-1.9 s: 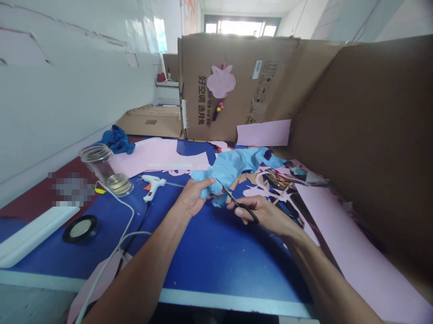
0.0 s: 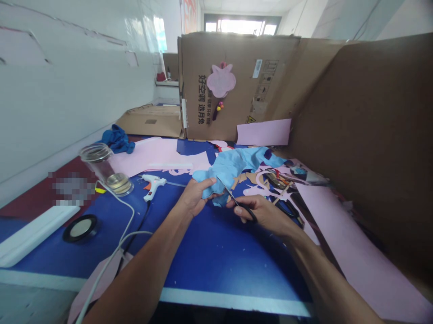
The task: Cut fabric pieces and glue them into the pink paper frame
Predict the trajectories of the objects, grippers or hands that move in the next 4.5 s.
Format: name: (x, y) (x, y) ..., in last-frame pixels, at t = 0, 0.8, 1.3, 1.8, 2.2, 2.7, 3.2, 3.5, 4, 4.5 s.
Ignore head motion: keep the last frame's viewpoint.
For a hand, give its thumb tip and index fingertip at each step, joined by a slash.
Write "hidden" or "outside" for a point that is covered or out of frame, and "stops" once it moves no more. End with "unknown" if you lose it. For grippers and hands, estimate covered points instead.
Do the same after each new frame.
left hand: (220, 179)/(217, 176) (217, 177)/(214, 176) (217, 177)/(213, 177) (210, 176)/(206, 175) (219, 188)/(212, 187) stops
right hand: (230, 209)/(227, 211) (228, 208)/(224, 211) (230, 207)/(227, 212) (237, 216)/(236, 217) (239, 217)/(238, 219) (240, 216)/(236, 218) stops

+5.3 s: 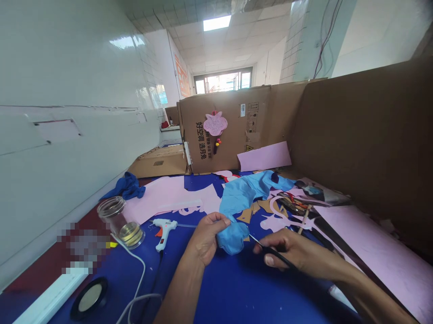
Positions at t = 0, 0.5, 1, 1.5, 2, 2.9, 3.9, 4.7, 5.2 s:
black-handled scissors: (262, 246) (261, 244) (260, 245) (263, 245) (259, 243) (254, 240) stops
right hand: (261, 261)/(257, 263) (259, 256)/(254, 259) (258, 258)/(256, 261) (258, 260)/(256, 262) (257, 255)/(251, 255) (254, 251)/(246, 252) (253, 250)/(246, 252) (251, 243)/(241, 250) (250, 243)/(241, 249)

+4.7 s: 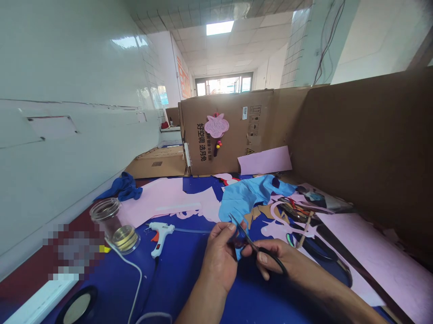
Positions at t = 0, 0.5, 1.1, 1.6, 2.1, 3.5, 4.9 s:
black-handled scissors: (255, 248) (255, 247) (255, 246) (254, 246) (255, 247) (268, 240) (270, 253)
large light blue fabric: (239, 199) (239, 199) (239, 199) (238, 198) (239, 199) (241, 208) (248, 201)
left hand: (238, 224)/(231, 229) (238, 224)/(231, 230) (236, 224)/(231, 227) (237, 222)/(231, 227) (237, 223)/(231, 227) (225, 218)/(217, 219) (228, 232)/(230, 235)
right hand: (254, 253)/(242, 258) (253, 252)/(242, 258) (253, 252)/(243, 258) (251, 252)/(242, 259) (254, 254)/(244, 260) (266, 251)/(275, 254) unknown

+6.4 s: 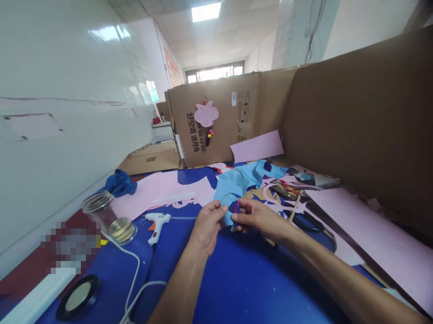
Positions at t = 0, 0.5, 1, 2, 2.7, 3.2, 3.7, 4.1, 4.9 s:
small red and blue fabric piece: (234, 207) (232, 197) stops
left hand: (232, 205)/(228, 206) (233, 211)/(226, 214) (236, 209)/(233, 212) (240, 216)/(231, 215) (232, 202)/(227, 212) (239, 214)/(228, 215) (238, 213)/(230, 214) (239, 215)/(230, 216) (235, 207)/(236, 211)
right hand: (229, 220)/(231, 214) (239, 195)/(235, 204) (239, 209)/(243, 209) (235, 215)/(239, 215) (237, 214)/(243, 210) (239, 210)/(242, 208) (235, 217)/(240, 216) (239, 210)/(245, 209) (238, 211)/(242, 210)

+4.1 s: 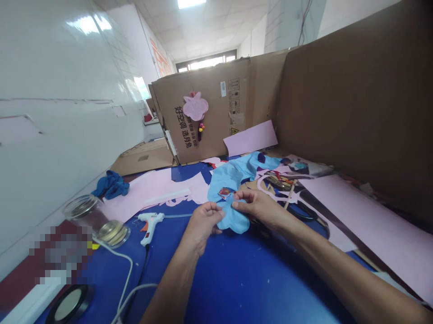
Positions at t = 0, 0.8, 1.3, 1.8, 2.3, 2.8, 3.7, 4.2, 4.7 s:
large light blue fabric: (227, 179) (228, 179) (228, 180) (224, 179) (223, 176) (223, 177) (232, 170) stops
pink flower-shaped paper cutout: (198, 187) (198, 187) (198, 187) (198, 187) (199, 190) (197, 192) (218, 179) (229, 192) (234, 202)
left hand: (230, 210)/(222, 211) (226, 201)/(228, 205) (233, 208)/(228, 212) (231, 213)/(229, 216) (233, 219)/(234, 219) (235, 220)/(236, 220) (227, 210)/(230, 206) (223, 202)/(223, 208) (219, 208)/(214, 209)
right hand: (229, 205)/(236, 203) (228, 206)/(233, 205) (227, 211)/(233, 211) (228, 198)/(229, 198) (198, 187)/(199, 183) (197, 186)/(201, 184) (229, 185)/(239, 183) (229, 195)/(230, 189) (235, 192)/(234, 203)

